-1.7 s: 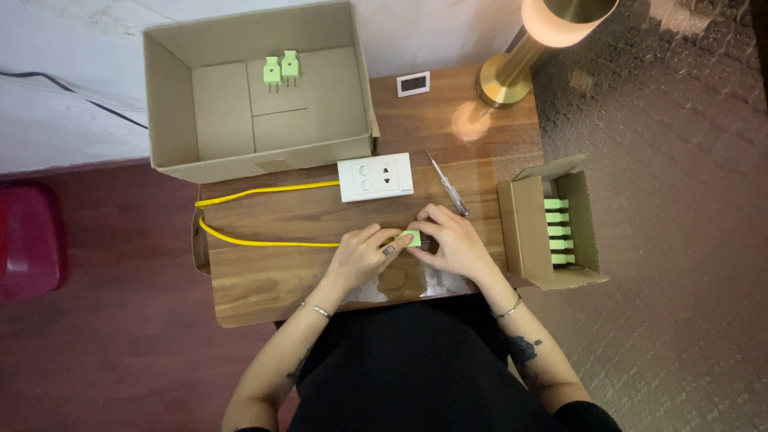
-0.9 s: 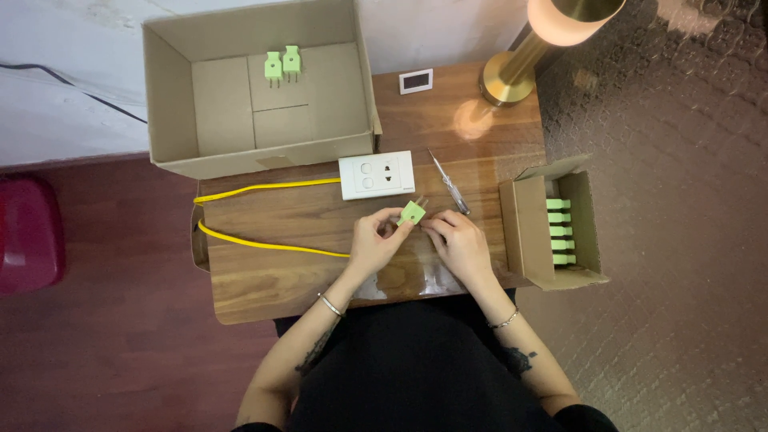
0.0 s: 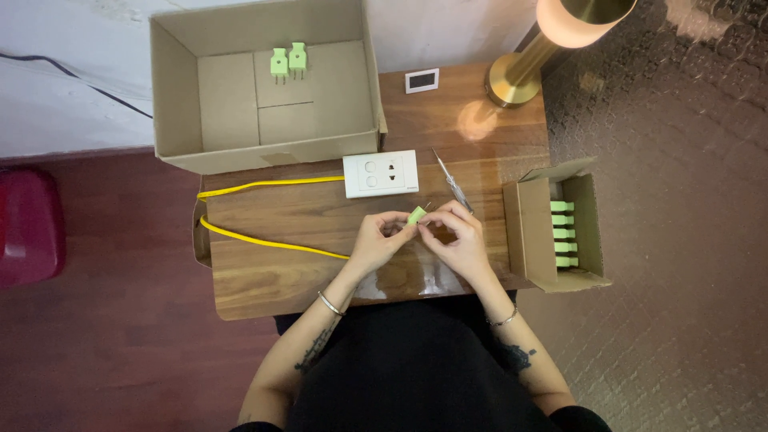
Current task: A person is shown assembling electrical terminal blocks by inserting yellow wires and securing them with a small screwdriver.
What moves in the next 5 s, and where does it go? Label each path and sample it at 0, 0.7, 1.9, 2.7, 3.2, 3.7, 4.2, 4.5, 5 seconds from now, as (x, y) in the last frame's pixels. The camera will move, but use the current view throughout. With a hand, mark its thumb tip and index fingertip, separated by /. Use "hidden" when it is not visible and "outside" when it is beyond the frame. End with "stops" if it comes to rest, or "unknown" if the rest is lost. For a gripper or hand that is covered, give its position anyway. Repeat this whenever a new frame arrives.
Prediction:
clear-handled screwdriver: (452, 184) (452, 184) (437, 228) stops
left hand: (419, 228)/(418, 218) (421, 226)/(419, 217) (409, 220)/(406, 212) stops
right hand: (420, 226)/(420, 221) (438, 213)/(435, 207) (462, 243)/(450, 238) (457, 248)/(444, 243) (443, 244)/(448, 232) (444, 245)/(444, 242) (440, 243)/(448, 239) (442, 244)/(447, 238) (443, 243)/(445, 230)

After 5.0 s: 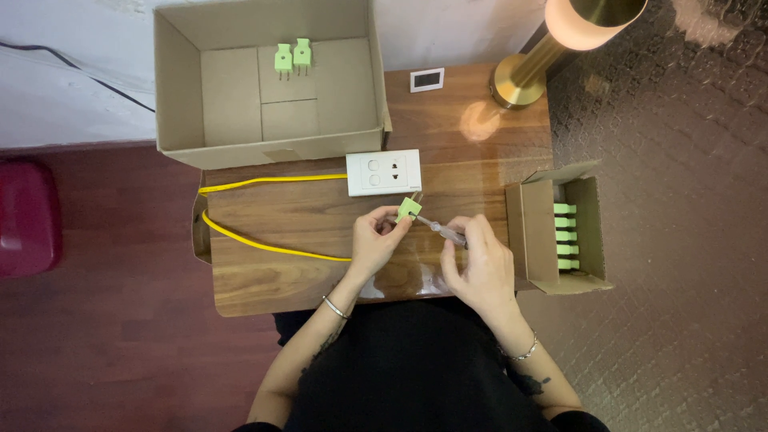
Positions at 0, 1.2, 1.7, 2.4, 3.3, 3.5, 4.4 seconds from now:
right hand: (446, 243)/(449, 229) (444, 238)/(447, 225) (443, 240)/(446, 233) (436, 238)/(448, 234) (444, 246)/(439, 242) (443, 245)/(441, 239) (434, 230)/(450, 238)

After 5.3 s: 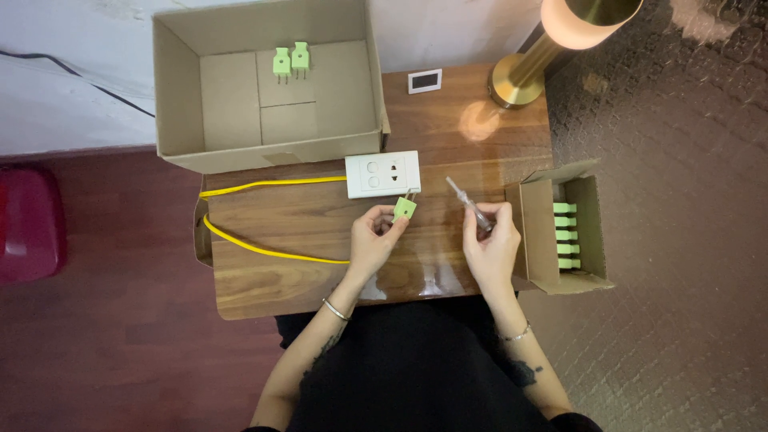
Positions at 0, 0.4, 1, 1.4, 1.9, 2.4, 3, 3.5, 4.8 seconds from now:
green two-pin plug: (404, 209) (404, 209) (409, 210) (406, 210) (396, 175) (394, 169) stops
clear-handled screwdriver: (468, 203) (462, 184) stops
yellow cable: (246, 246) (245, 245) (245, 245) (247, 245) (249, 221) (249, 215) stops
left hand: (404, 220)/(401, 212) (406, 221)/(400, 213) (410, 220)/(405, 215) (405, 223)/(395, 210) (390, 210)/(387, 210) (387, 187)/(373, 168) (387, 186)/(371, 164) (386, 186)/(372, 166) (370, 177)/(358, 164)
right hand: (470, 213)/(479, 212) (463, 201)/(473, 200) (430, 220)/(427, 210) (410, 214)/(401, 206) (390, 180)/(390, 168) (387, 176)/(392, 163) stops

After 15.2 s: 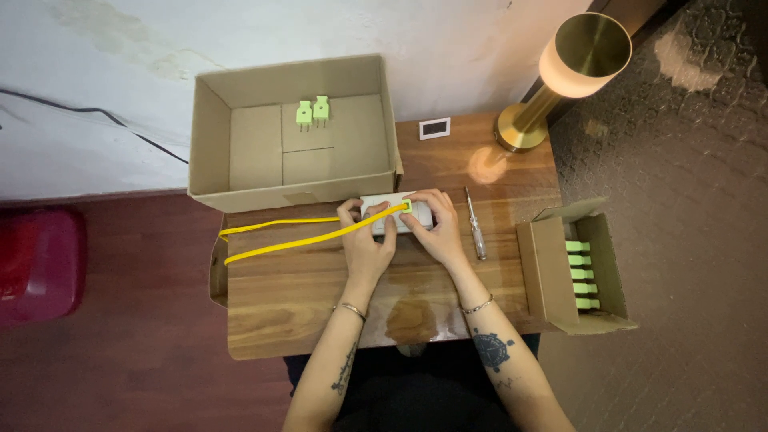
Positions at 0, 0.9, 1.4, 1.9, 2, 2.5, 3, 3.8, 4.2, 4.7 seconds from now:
green two-pin plug: (407, 206) (405, 206) (404, 206) (405, 206) (405, 207) (404, 207) (405, 206) (405, 207) (407, 208) (433, 232)
left hand: (389, 219)/(387, 206) (400, 223)/(387, 207) (403, 225)/(388, 206) (383, 219)/(375, 198) (385, 219)/(372, 198) (391, 218)/(371, 203) (396, 219)/(380, 205) (409, 228)/(390, 199) (408, 229)/(390, 199) (417, 272)/(409, 254)
right hand: (400, 213)/(406, 199) (400, 214)/(405, 199) (400, 215)/(405, 199) (400, 214)/(405, 200) (400, 214)/(405, 200) (399, 214)/(405, 200) (399, 214)/(405, 200) (403, 216)/(403, 199) (403, 215)/(405, 200) (428, 238)/(433, 222)

